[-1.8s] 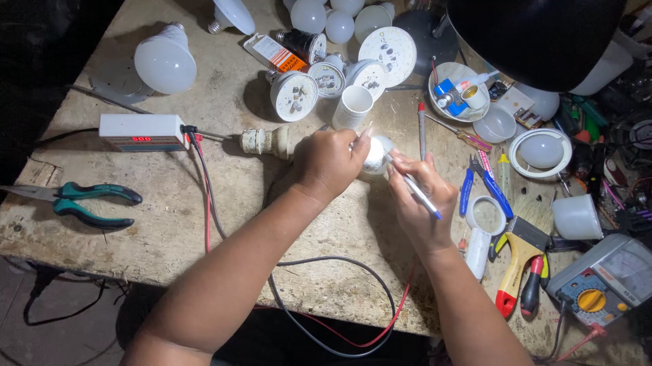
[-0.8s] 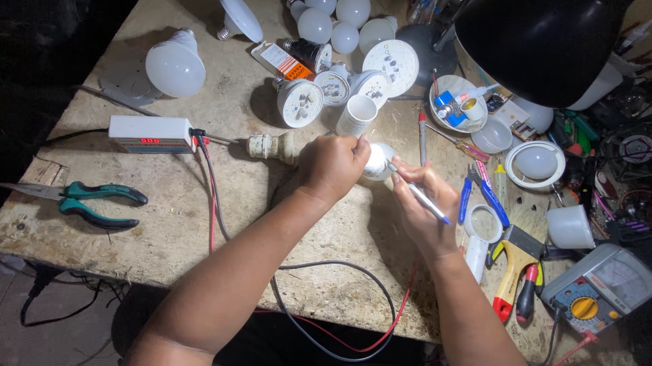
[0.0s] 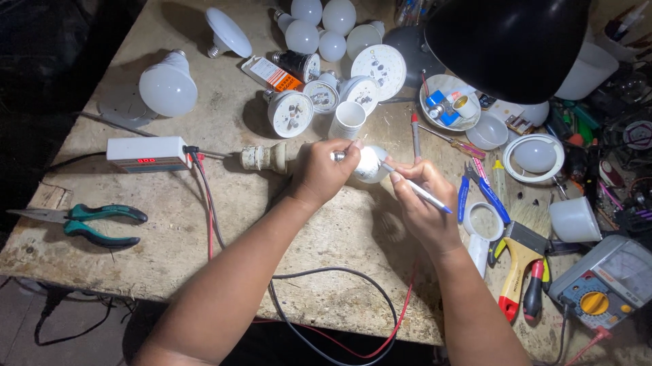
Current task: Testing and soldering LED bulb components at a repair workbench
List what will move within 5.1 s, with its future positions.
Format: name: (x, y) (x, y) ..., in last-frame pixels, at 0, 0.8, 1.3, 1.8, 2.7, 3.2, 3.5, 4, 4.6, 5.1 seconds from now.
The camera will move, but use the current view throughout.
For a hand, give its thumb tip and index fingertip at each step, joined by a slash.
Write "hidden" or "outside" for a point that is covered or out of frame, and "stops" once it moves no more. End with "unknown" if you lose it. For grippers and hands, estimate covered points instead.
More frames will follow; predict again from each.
white pen with blue end: (420, 190) (427, 195) (418, 194) (417, 190) (420, 184) (420, 190) (419, 188) (427, 189) (417, 200) (413, 205)

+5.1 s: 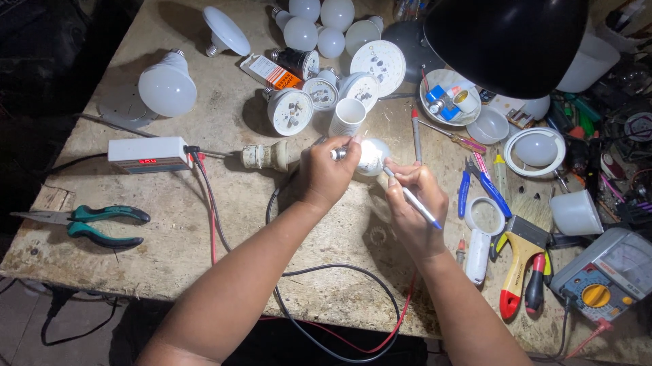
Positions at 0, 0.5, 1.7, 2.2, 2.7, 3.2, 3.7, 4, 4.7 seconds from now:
white pen with blue end: (415, 201) (406, 204) (420, 197) (418, 194) (413, 190) (414, 187) (408, 194) stops
right hand: (389, 178)/(395, 186) (384, 181)/(388, 189) (391, 176)/(397, 182) (389, 174)/(396, 180) (387, 170)/(394, 177) (388, 168)/(394, 177) (380, 172)/(389, 180) stops

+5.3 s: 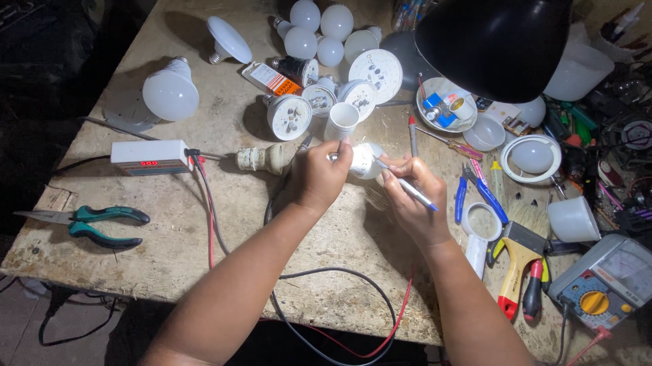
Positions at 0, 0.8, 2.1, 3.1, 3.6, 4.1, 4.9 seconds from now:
white LED bulb body with screw base: (357, 159) (353, 156) (348, 150) (368, 171) (368, 191) (365, 194) (366, 196)
frosted bulb dome cover: (374, 161) (369, 158) (366, 150) (395, 176) (390, 189) (384, 192) (391, 196)
white pen with blue end: (411, 189) (405, 195) (390, 193) (397, 170) (401, 159) stops
left hand: (342, 143)/(345, 156) (341, 138)/(346, 152) (335, 133)/(339, 150) (363, 151)/(368, 159) (364, 186)/(367, 171) (355, 189)/(356, 188) (357, 189)/(358, 189)
right hand: (382, 171)/(390, 179) (378, 175)/(387, 185) (367, 174)/(375, 181) (380, 174)/(390, 150) (373, 185)/(375, 172) (369, 189)/(370, 171) (381, 182)/(377, 175)

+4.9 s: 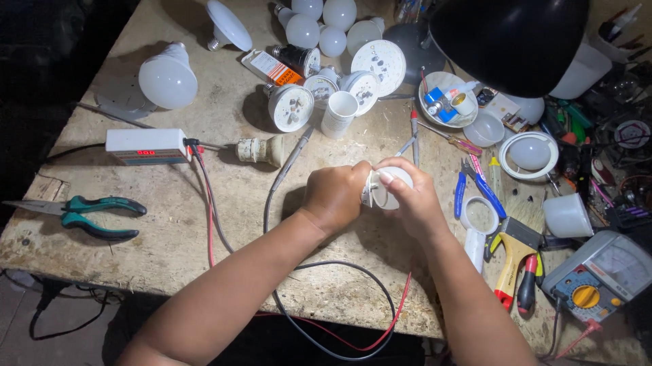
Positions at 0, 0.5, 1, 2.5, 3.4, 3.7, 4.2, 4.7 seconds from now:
white LED bulb body with screw base: (368, 188) (356, 161) (373, 165) (378, 171) (390, 198) (395, 190) (368, 164) (367, 162)
frosted bulb dome cover: (392, 188) (412, 167) (418, 169) (415, 166) stops
left hand: (358, 180)/(360, 181) (371, 186)/(361, 142) (386, 189)/(384, 142) (389, 197)/(391, 149) (401, 238)/(399, 168) (388, 198)/(407, 177) (373, 169)/(373, 140) (369, 171)/(373, 139)
right hand: (383, 174)/(379, 167) (414, 163)/(413, 141) (420, 157)/(422, 145) (407, 179)/(426, 139) (431, 161)/(439, 155) (427, 163)/(435, 157) (399, 180)/(402, 161) (387, 187)/(387, 173)

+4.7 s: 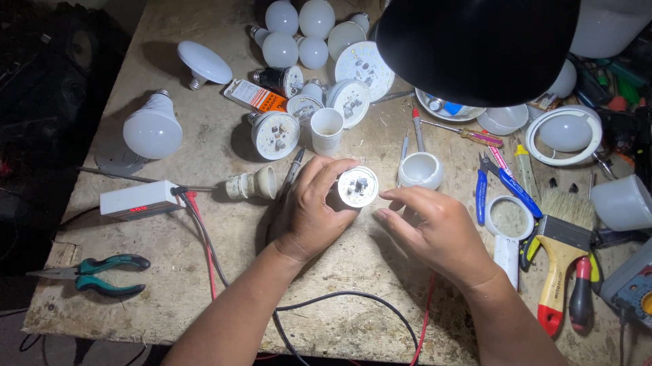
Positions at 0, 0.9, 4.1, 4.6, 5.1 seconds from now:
white LED bulb body with screw base: (357, 187) (367, 202) stops
left hand: (362, 195)/(358, 162) (372, 220)/(358, 181) (438, 318)/(428, 287) unknown
right hand: (383, 211)/(382, 195) (496, 249)/(513, 235) unknown

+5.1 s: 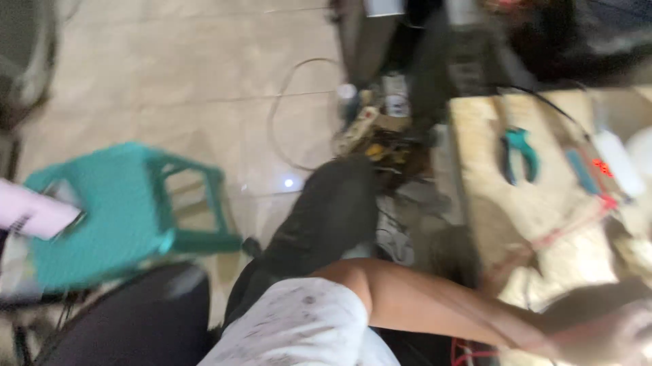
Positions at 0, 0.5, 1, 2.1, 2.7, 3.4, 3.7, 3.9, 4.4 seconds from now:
left hand: (651, 351)/(644, 334) outside outside outside outside outside outside outside outside
right hand: (519, 285)/(519, 274) outside outside outside outside outside outside outside outside

